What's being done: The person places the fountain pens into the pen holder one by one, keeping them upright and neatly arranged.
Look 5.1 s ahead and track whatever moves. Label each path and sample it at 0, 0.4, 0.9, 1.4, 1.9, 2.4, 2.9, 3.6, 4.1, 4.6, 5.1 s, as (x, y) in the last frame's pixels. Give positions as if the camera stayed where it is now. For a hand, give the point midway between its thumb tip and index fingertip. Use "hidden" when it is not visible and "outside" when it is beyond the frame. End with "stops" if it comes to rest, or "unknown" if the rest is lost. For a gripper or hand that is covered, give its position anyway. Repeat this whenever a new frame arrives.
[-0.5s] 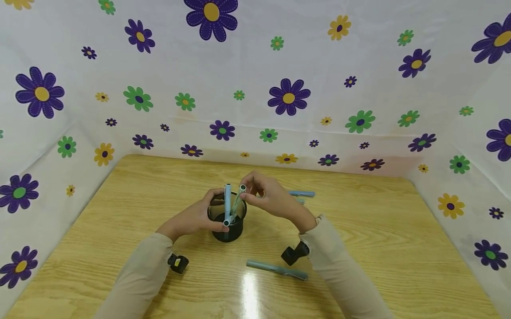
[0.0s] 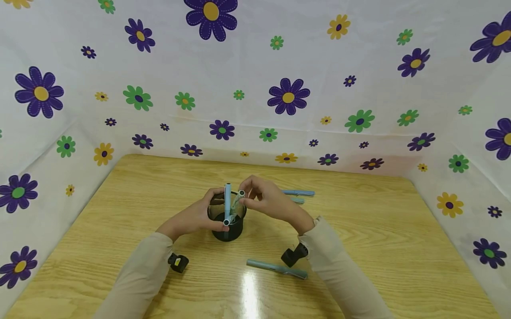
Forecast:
right hand: (243, 196) (248, 195) (254, 196) (262, 209) (272, 224) (285, 239) (291, 251) (291, 268) stops

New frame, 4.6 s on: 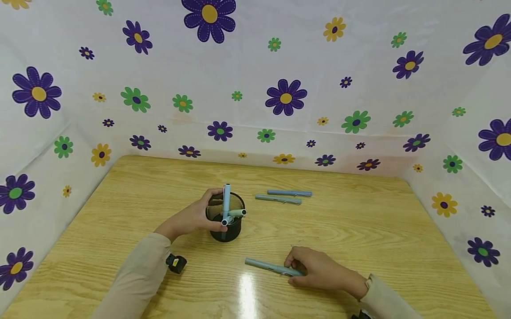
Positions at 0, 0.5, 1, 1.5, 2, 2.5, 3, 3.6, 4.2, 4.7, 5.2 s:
teal fountain pen: (275, 269) (276, 272) (277, 271) (281, 263) (288, 255) (291, 245) (286, 232) (277, 211) (268, 197) (256, 189) (243, 194)
right hand: (288, 270) (288, 269) (288, 267) (291, 258) (294, 248) (294, 239) (290, 226) (283, 206) (272, 193) (260, 184) (247, 188)

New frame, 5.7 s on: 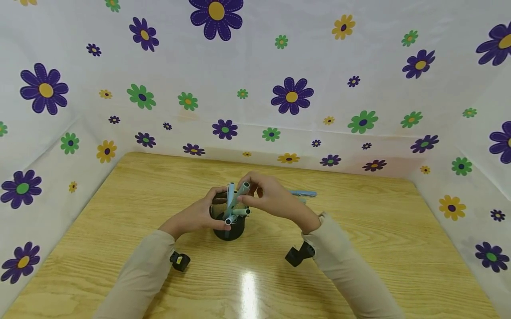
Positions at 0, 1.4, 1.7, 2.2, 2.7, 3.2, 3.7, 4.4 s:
teal fountain pen: (237, 198) (225, 199) stops
right hand: (240, 193) (249, 191) (258, 188) (269, 185) (286, 188) (295, 189) (299, 191) (301, 196)

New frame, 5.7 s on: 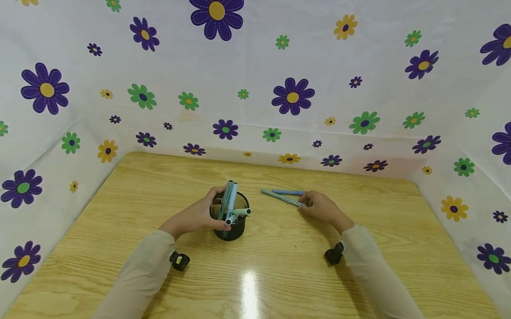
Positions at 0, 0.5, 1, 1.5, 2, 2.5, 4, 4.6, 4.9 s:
gray-green fountain pen: (283, 198) (283, 200) (288, 200) (288, 199) (288, 199) (290, 200) (278, 185) (264, 182) (255, 186)
right hand: (298, 204) (300, 204) (304, 203) (304, 200) (302, 197) (297, 195) (288, 178) (275, 175) (265, 178)

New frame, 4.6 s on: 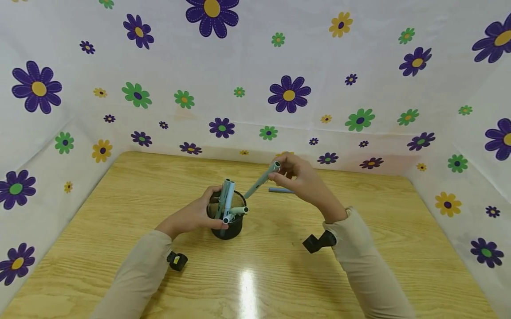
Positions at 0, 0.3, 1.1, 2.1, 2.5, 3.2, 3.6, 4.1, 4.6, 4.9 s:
gray-green fountain pen: (261, 181) (252, 185) (238, 193) (229, 206) (226, 200) stops
right hand: (272, 173) (262, 176) (246, 184) (237, 194) (244, 193) (260, 188) (268, 183) (279, 179) (286, 180) (291, 181)

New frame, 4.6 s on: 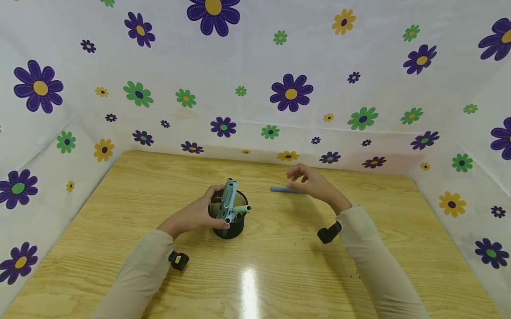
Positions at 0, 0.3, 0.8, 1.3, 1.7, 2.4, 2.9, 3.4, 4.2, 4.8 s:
right hand: (288, 179) (293, 180) (298, 183) (303, 186) (305, 189) (306, 191) (304, 191) (304, 192) (308, 189) (304, 187)

